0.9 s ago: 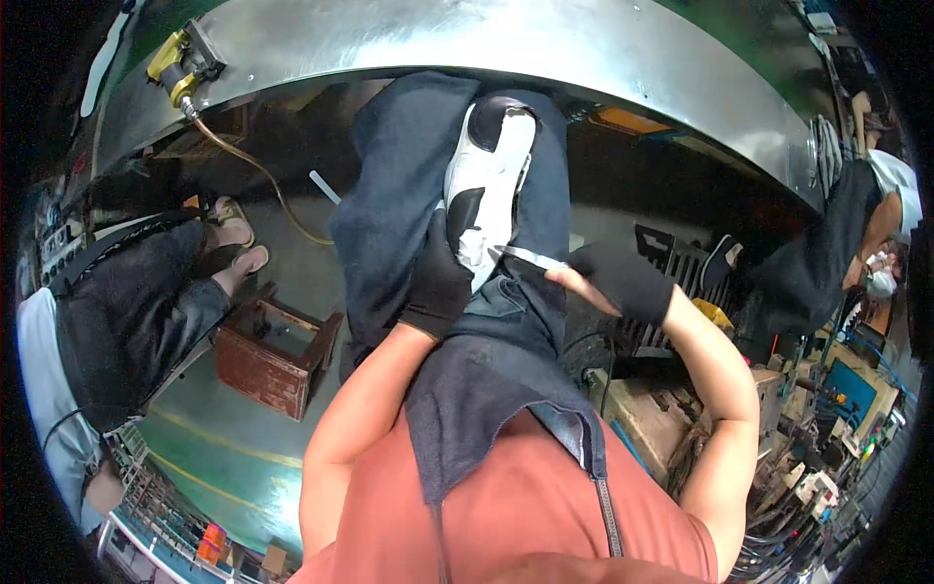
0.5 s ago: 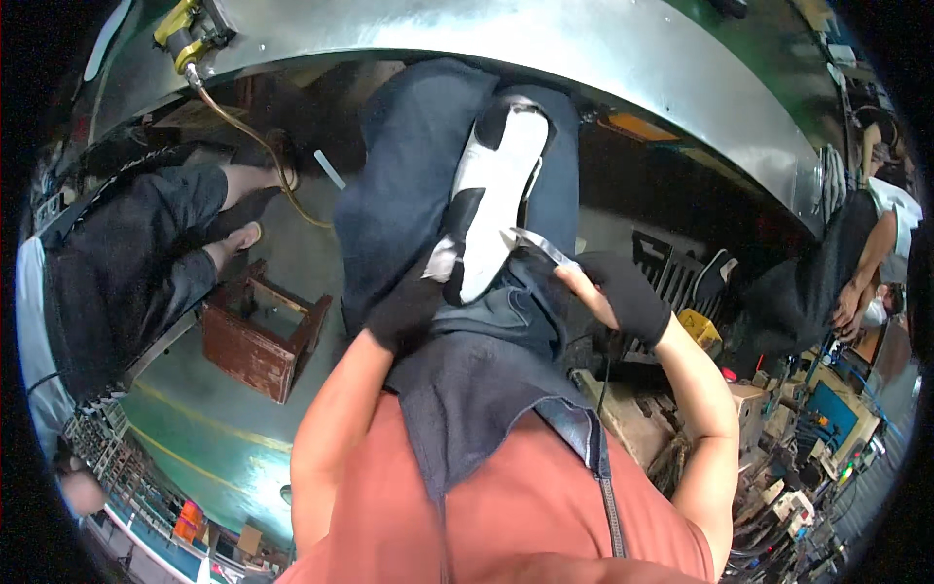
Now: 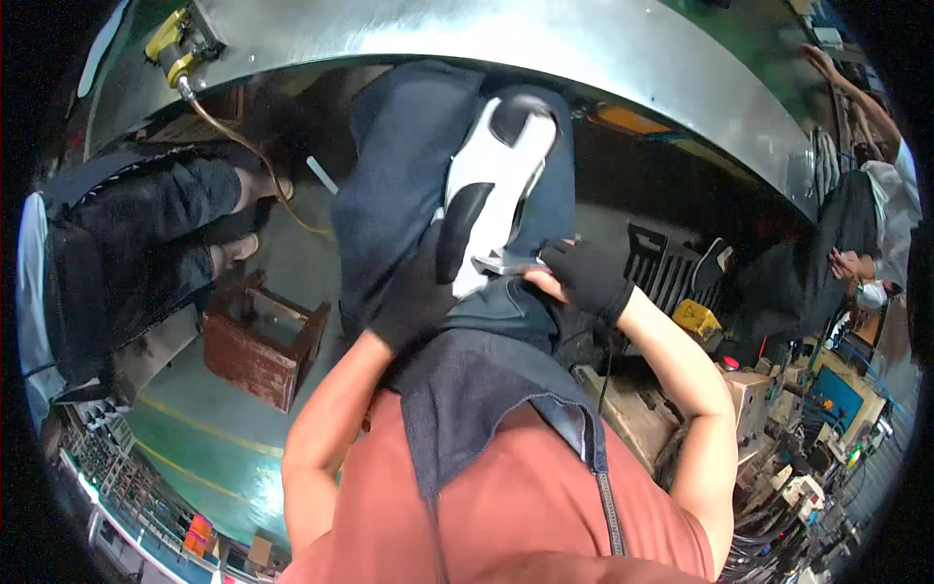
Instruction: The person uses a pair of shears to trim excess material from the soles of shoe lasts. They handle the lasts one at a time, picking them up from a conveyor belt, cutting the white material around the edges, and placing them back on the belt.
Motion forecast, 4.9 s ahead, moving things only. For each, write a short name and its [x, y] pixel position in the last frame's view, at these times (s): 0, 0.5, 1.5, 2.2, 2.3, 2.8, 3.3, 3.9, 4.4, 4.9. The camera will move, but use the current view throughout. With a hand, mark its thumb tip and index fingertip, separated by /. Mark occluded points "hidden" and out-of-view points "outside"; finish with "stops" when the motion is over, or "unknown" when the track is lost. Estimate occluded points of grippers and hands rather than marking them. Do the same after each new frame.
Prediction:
black and white shoe on a last: [496, 185] [521, 188] [487, 159] [492, 164] [514, 165] [499, 164] [499, 170] [507, 170] [517, 169] [523, 168]
metal pincer shears: [511, 264] [564, 274] [515, 219] [547, 207] [545, 201] [521, 193] [467, 345] [541, 202] [541, 196] [511, 244]
left hand: [479, 286]/[464, 216] [497, 225]/[481, 171] [462, 204]/[455, 174] [467, 191]/[456, 155] [510, 218]/[467, 138] [483, 163]/[478, 139] [465, 159]/[477, 147] [472, 146]/[492, 155] [501, 160]/[488, 131] [539, 215]/[511, 165]
right hand: [533, 289]/[549, 274] [575, 302]/[569, 317] [533, 236]/[558, 221] [558, 234]/[564, 249] [565, 231]/[576, 250] [537, 211]/[555, 201] [492, 317]/[511, 288] [555, 228]/[585, 223] [552, 215]/[564, 212] [542, 263]/[558, 235]

